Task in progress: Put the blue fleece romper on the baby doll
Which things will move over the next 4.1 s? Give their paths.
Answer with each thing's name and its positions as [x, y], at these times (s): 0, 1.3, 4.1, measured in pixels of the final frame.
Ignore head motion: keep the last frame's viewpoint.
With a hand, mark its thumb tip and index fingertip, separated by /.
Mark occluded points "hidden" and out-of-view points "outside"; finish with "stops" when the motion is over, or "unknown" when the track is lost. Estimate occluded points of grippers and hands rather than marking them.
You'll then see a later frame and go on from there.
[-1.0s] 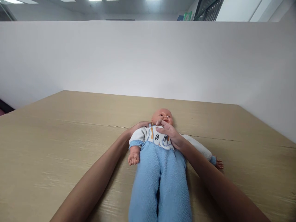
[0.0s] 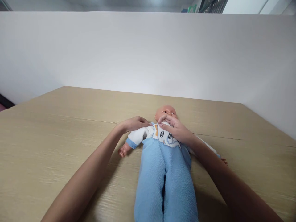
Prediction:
left hand: [153, 126]/[150, 130] [174, 124]/[171, 124] [174, 127]/[174, 126]
right hand: [159, 125]/[159, 124] [213, 166]/[213, 152] unknown

